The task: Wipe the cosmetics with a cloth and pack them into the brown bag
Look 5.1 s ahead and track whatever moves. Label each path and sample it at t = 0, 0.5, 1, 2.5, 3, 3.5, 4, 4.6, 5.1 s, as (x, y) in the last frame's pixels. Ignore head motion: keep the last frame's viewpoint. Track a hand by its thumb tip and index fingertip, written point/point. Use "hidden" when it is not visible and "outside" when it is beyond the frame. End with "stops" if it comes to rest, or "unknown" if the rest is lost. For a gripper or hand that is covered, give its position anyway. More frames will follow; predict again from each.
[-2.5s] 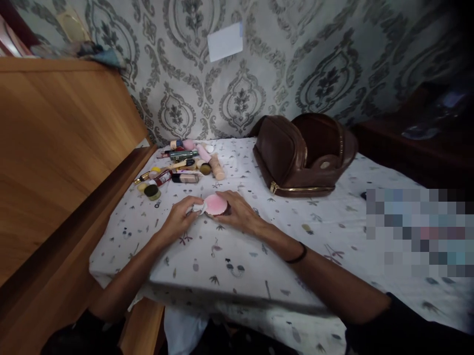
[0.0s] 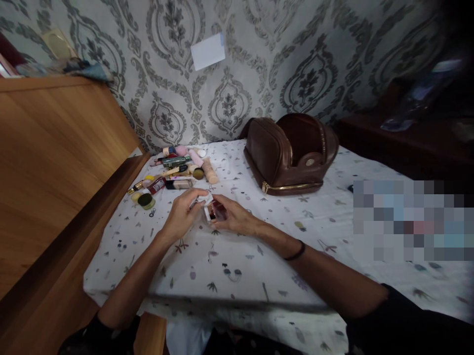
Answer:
right hand: (208, 226)/(205, 202) (206, 220)/(206, 192) (209, 223)/(209, 196) unknown

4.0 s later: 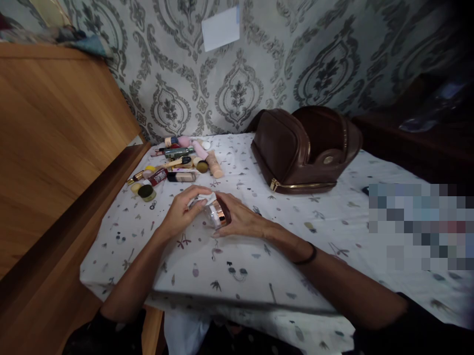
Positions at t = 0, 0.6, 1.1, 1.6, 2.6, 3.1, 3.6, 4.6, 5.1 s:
round pink cosmetic jar: (218, 214) (219, 215) (220, 215) (219, 214) (217, 211) (223, 200) (224, 199) (221, 205) (220, 207)
small white cloth: (207, 199) (208, 200) (208, 200) (208, 201) (213, 205) (221, 204) (227, 211) (199, 208) (198, 206)
left hand: (208, 200)/(213, 195) (208, 201)/(213, 196) (208, 201)/(213, 196) (209, 202)/(215, 197) (211, 208)/(219, 205) (216, 219)/(229, 218) (221, 233)/(231, 238) (203, 209)/(203, 204) (199, 205)/(200, 198)
right hand: (211, 235)/(209, 198) (210, 219)/(213, 211) (213, 235)/(213, 212) unknown

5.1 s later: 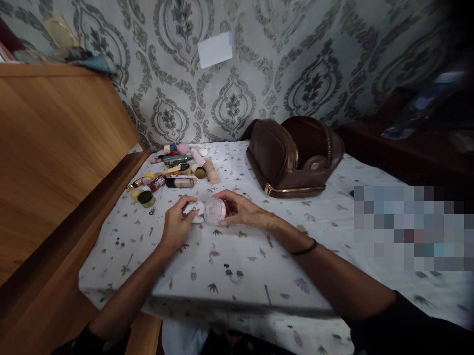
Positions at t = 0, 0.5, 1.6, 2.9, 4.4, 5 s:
small white cloth: (196, 210) (197, 210) (198, 213) (204, 203) (201, 204) (199, 225)
left hand: (197, 209)/(198, 203) (200, 209)/(198, 203) (199, 206)/(200, 209) (206, 204)/(208, 201) (202, 205)/(209, 200) (200, 226)/(205, 223)

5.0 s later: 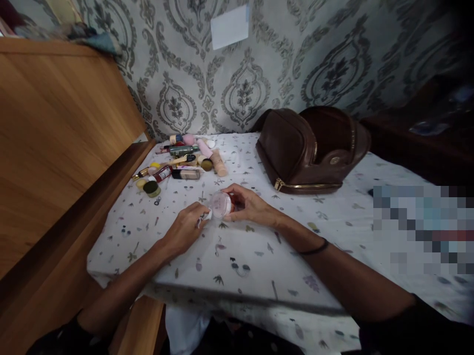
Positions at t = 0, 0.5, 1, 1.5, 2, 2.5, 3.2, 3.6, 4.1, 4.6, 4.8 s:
small white cloth: (205, 217) (215, 223) (223, 208) (209, 212) (223, 209) (204, 200) (219, 217) (215, 220) (208, 204) (216, 219) (225, 212)
left hand: (206, 218)/(212, 216) (214, 224)/(224, 221) (221, 209)/(233, 206) (208, 212)/(218, 209) (217, 209)/(230, 205) (205, 200)/(211, 198) (212, 220)/(231, 221) (200, 224)/(223, 221) (202, 207)/(216, 200) (208, 224)/(226, 219) (222, 211)/(238, 206)

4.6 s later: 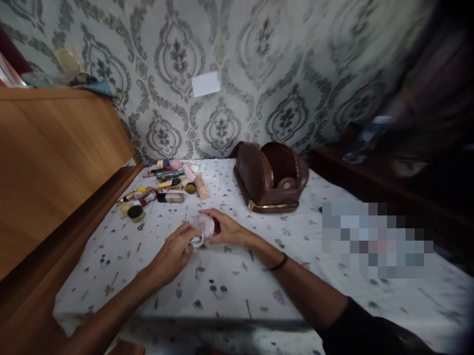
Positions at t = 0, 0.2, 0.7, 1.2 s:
round pink cosmetic jar: (207, 226) (209, 224) (209, 220) (212, 216)
small white cloth: (196, 240) (203, 233) (188, 200) (196, 210)
left hand: (188, 245)/(205, 239) (200, 232)/(214, 227) (197, 199)/(193, 194) (201, 211)/(203, 206)
right hand: (204, 245)/(198, 213) (204, 247)/(199, 216) (207, 240)/(203, 207) (208, 235)/(207, 203)

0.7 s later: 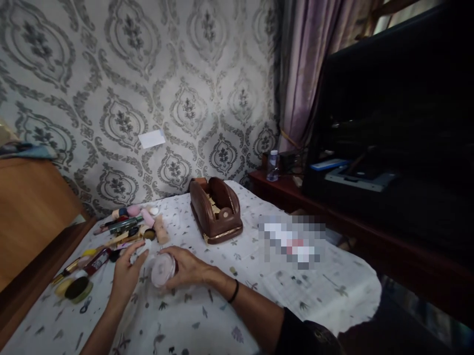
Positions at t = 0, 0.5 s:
small white cloth: (139, 253) (152, 260)
left hand: (148, 250)/(146, 244) (157, 261)/(160, 253)

